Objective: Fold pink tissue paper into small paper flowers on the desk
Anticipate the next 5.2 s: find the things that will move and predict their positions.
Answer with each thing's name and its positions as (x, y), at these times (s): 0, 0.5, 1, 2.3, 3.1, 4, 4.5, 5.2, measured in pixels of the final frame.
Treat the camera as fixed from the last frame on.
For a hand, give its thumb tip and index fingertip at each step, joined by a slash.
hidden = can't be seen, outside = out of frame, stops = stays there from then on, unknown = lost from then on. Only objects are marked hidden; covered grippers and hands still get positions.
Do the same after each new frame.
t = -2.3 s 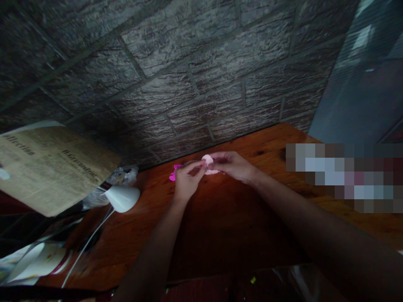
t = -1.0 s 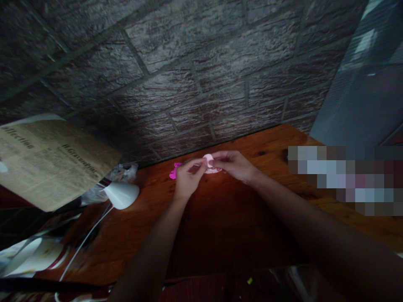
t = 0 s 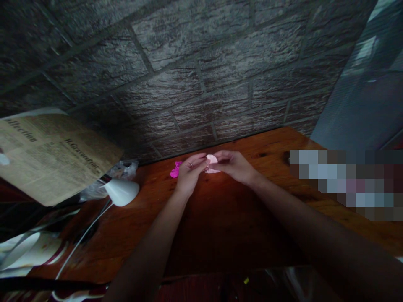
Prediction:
right hand: (207, 168)/(209, 161) (208, 165)/(207, 160) (209, 162)/(211, 158) (209, 166)/(212, 164) (211, 166)/(211, 162) (213, 159)/(213, 160) (211, 163)/(211, 161) (212, 157)/(211, 156)

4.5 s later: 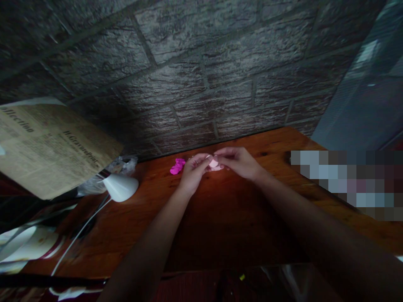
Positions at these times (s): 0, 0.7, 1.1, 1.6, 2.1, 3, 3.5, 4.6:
light pink tissue paper flower: (213, 161) (213, 156) stops

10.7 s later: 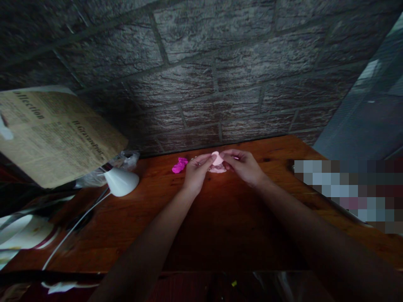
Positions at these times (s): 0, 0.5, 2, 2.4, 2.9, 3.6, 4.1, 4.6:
right hand: (217, 155)/(218, 159) (217, 159)/(216, 158) (217, 158)/(218, 157) (216, 160)/(218, 154) (216, 161)/(219, 154) (214, 167)/(215, 155) (215, 166)/(217, 154) (217, 159)/(219, 156)

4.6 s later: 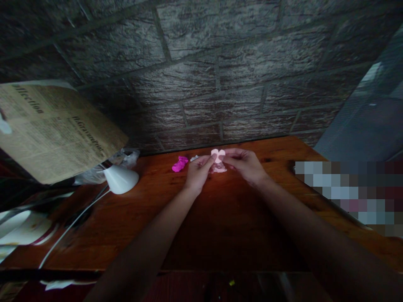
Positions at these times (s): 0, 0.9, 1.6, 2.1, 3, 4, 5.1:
left hand: (218, 155)/(217, 161) (217, 153)/(215, 156) (217, 153)/(215, 155) (218, 154)/(216, 155) (220, 156)/(219, 156) (219, 157)/(217, 151) (218, 155)/(217, 155)

